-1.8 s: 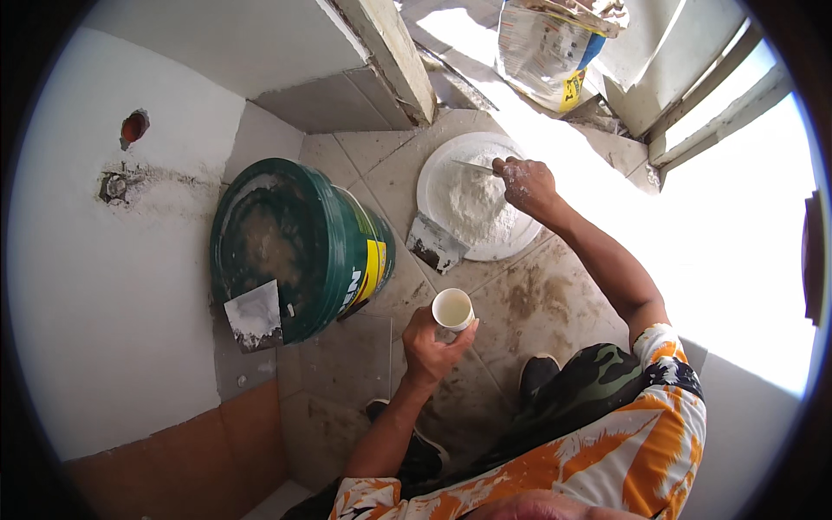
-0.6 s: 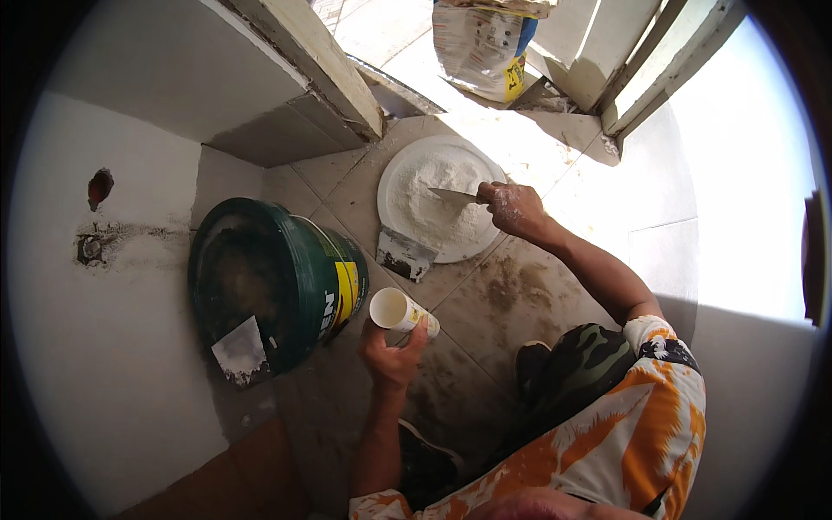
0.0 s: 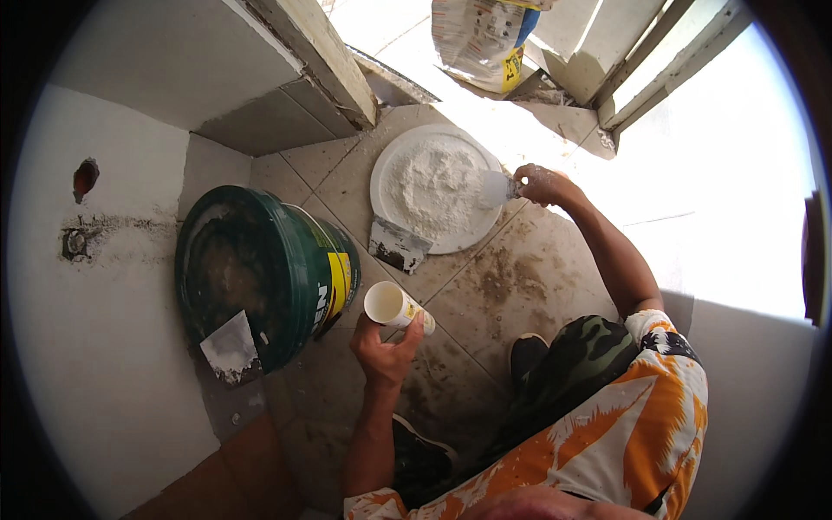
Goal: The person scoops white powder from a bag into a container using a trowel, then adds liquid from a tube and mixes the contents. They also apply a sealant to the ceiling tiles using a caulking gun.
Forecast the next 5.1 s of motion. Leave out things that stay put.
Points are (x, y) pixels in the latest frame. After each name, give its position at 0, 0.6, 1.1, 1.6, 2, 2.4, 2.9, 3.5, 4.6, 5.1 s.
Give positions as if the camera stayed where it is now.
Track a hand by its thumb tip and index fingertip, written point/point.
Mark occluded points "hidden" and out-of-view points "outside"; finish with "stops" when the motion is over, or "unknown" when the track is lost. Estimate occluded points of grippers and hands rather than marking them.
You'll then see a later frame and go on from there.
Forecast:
white and yellow open-ended sealant tube: (400, 308) (405, 298) (406, 288) (415, 270) (423, 254) (421, 259) (411, 239) (370, 337) (365, 362) (368, 365)
putty knife with dark handle: (502, 188) (451, 176) (456, 177) (444, 191) (447, 186) (452, 191) (450, 189) (415, 198) (441, 192) (434, 191)
left hand: (418, 318)/(396, 303) (422, 307)/(401, 293) (423, 294)/(402, 279) (430, 267)/(409, 259) (436, 239)/(414, 236) (435, 240)/(412, 239) (425, 240)/(405, 230) (389, 344)/(365, 332) (390, 366)/(364, 354) (391, 369)/(363, 356)
right hand: (523, 192)/(516, 183) (466, 173)/(467, 172) (479, 169)/(475, 167) (452, 178)/(444, 173) (455, 169)/(450, 162) (460, 167)/(457, 163) (458, 168)/(452, 164) (412, 190)/(414, 177) (443, 175)/(437, 165) (431, 171)/(427, 164)

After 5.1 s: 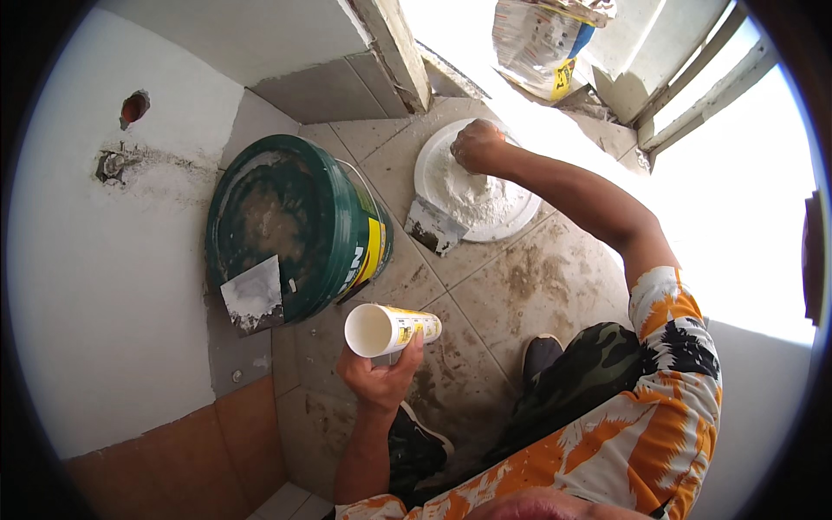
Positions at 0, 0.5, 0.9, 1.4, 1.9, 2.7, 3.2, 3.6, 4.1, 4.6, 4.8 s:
white and yellow open-ended sealant tube: (394, 329) (394, 330) (396, 327) (398, 330) (399, 330) (398, 326) (396, 314) (415, 161) (369, 198) (354, 267) (345, 274)
putty knife with dark handle: (476, 181) (505, 169) (488, 175) (445, 188) (474, 174) (506, 161) (470, 160) (472, 165) (476, 172) (479, 180) (477, 197)
left hand: (416, 336)/(390, 319) (417, 338)/(390, 318) (420, 337)/(391, 315) (423, 336)/(392, 316) (426, 335)/(395, 314) (425, 332)/(394, 312) (422, 321)/(393, 303) (445, 205)/(394, 163) (409, 222)/(361, 183) (388, 281)/(350, 256) (383, 290)/(346, 268)
right hand: (476, 161)/(473, 154) (512, 147)/(506, 144) (490, 158)/(486, 151) (438, 173)/(448, 165) (481, 159)/(479, 149) (517, 142)/(510, 138) (473, 143)/(470, 142) (479, 158)/(482, 157) (474, 171)/(482, 170) (474, 173)/(477, 170) (479, 186)/(483, 184)

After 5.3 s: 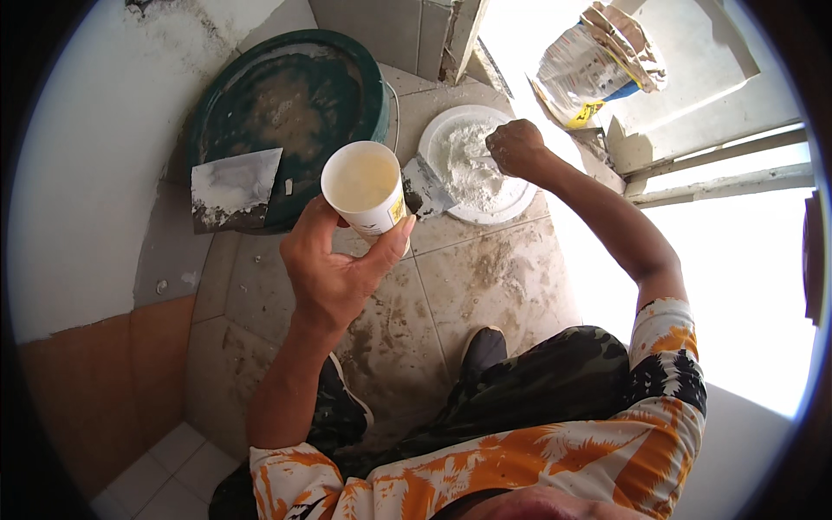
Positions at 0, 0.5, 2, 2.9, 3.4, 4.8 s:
white and yellow open-ended sealant tube: (369, 195) (372, 220) (377, 229) (378, 233) (381, 238) (443, 219)
putty knife with dark handle: (493, 161) (485, 144) (506, 157) (479, 164) (499, 144) (513, 148)
left hand: (405, 228)/(373, 193) (405, 246)/(378, 213) (403, 250)/(379, 222) (405, 254)/(378, 224) (407, 255)/(383, 230) (462, 214)/(440, 202)
right hand: (499, 155)/(503, 155) (507, 136)/(503, 135) (521, 148)/(519, 148) (493, 147)/(489, 144) (513, 145)/(508, 140) (535, 159)/(533, 157)

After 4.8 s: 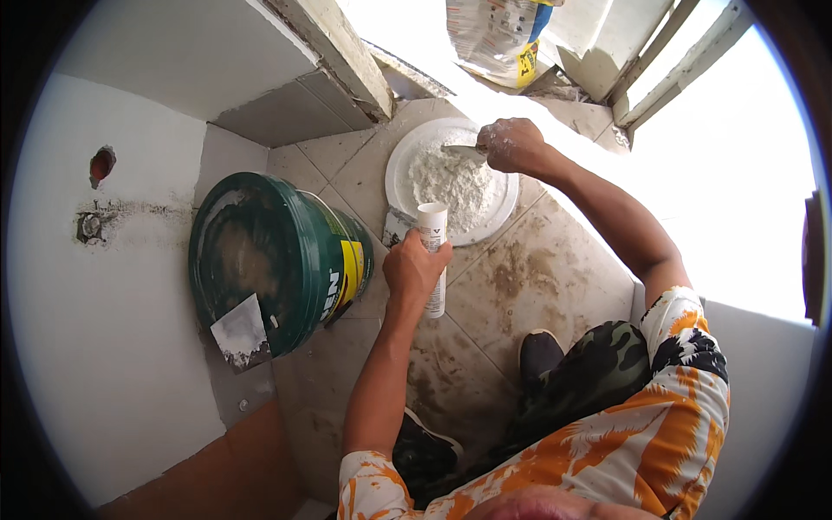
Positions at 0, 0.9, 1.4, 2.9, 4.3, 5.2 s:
white and yellow open-ended sealant tube: (434, 259) (430, 253) (431, 253) (249, 380) (269, 369) (269, 373)
left hand: (448, 247)/(426, 243) (446, 233)/(423, 231) (446, 234)/(422, 231) (237, 376)/(236, 382) (256, 366)/(259, 374) (260, 366)/(261, 380)

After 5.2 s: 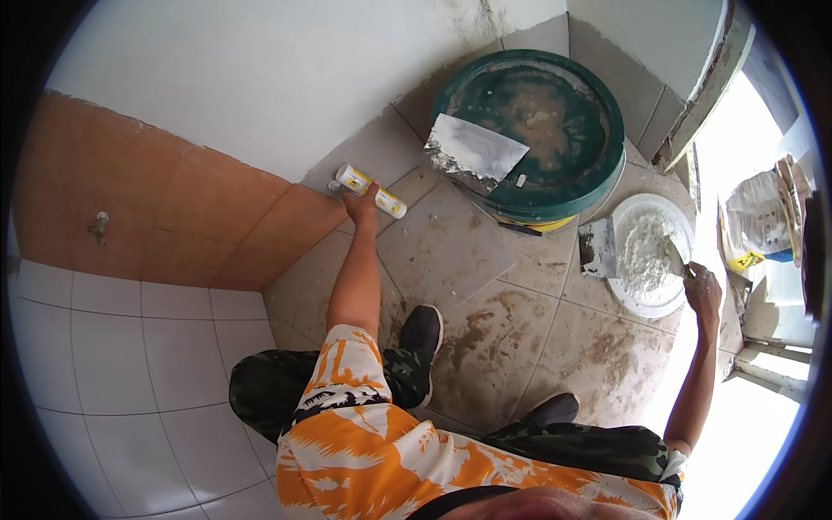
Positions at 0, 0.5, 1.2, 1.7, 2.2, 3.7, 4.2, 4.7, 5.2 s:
putty knife with dark handle: (677, 260) (677, 261) (675, 260) (680, 268) (678, 268) (681, 284) (662, 272) (660, 280) (669, 275)
plaster-stained flat rectangular metal scraper: (598, 248) (598, 248) (598, 248) (598, 248) (595, 250) (631, 238) (638, 247) (638, 240) (657, 264)
left hand: (377, 180)/(361, 187) (361, 192)/(349, 197) (366, 157)/(358, 165) (462, 160)/(439, 168) (586, 257)/(576, 218) (610, 233)/(616, 241) (619, 253)/(621, 254) (628, 229)/(613, 245) (656, 242)/(645, 252)
right hand: (691, 280)/(693, 264) (691, 280)/(693, 265) (689, 279)/(688, 267) (689, 293)/(685, 281) (685, 297)/(682, 284) (668, 317)/(680, 298) (650, 293)/(653, 282) (663, 295)/(656, 292) (674, 299)/(663, 297)

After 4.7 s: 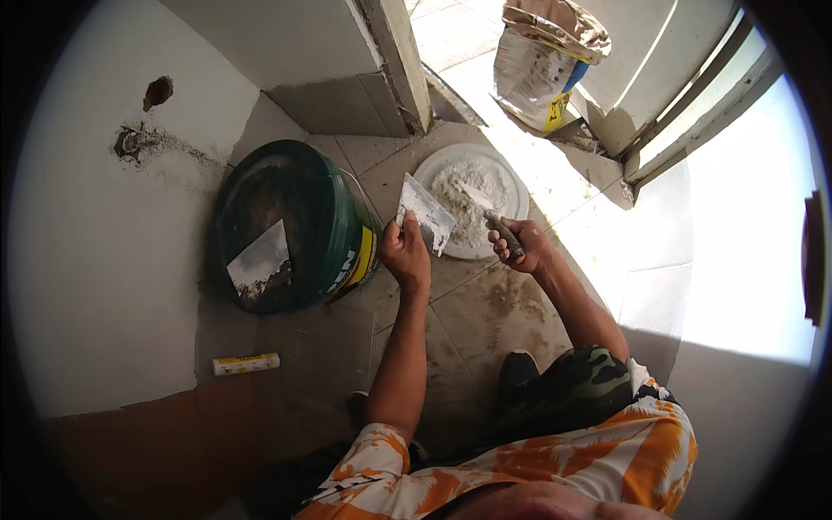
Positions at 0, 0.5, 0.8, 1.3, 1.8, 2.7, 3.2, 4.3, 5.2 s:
putty knife with dark handle: (487, 212) (484, 205) (526, 194) (492, 208) (519, 201) (512, 217) (511, 207) (500, 193) (512, 189)
plaster-stained flat rectangular metal scraper: (426, 213) (472, 206) (451, 204) (451, 199) (441, 194) (368, 172) (364, 171) stops
left hand: (413, 213)/(415, 235) (455, 191)/(455, 206) (432, 204)/(439, 205) (420, 200)/(427, 203) (420, 188)/(415, 205) (345, 184)/(349, 184) (344, 184)/(348, 184) (329, 181)/(340, 182) (332, 179)/(342, 194)
right hand: (502, 218)/(493, 223) (508, 214)/(494, 225) (540, 212)/(530, 223) (506, 204)/(499, 212) (540, 224)/(534, 225) (528, 224)/(526, 222) (530, 212)/(537, 221) (517, 195)/(528, 202) (518, 176)/(519, 176)

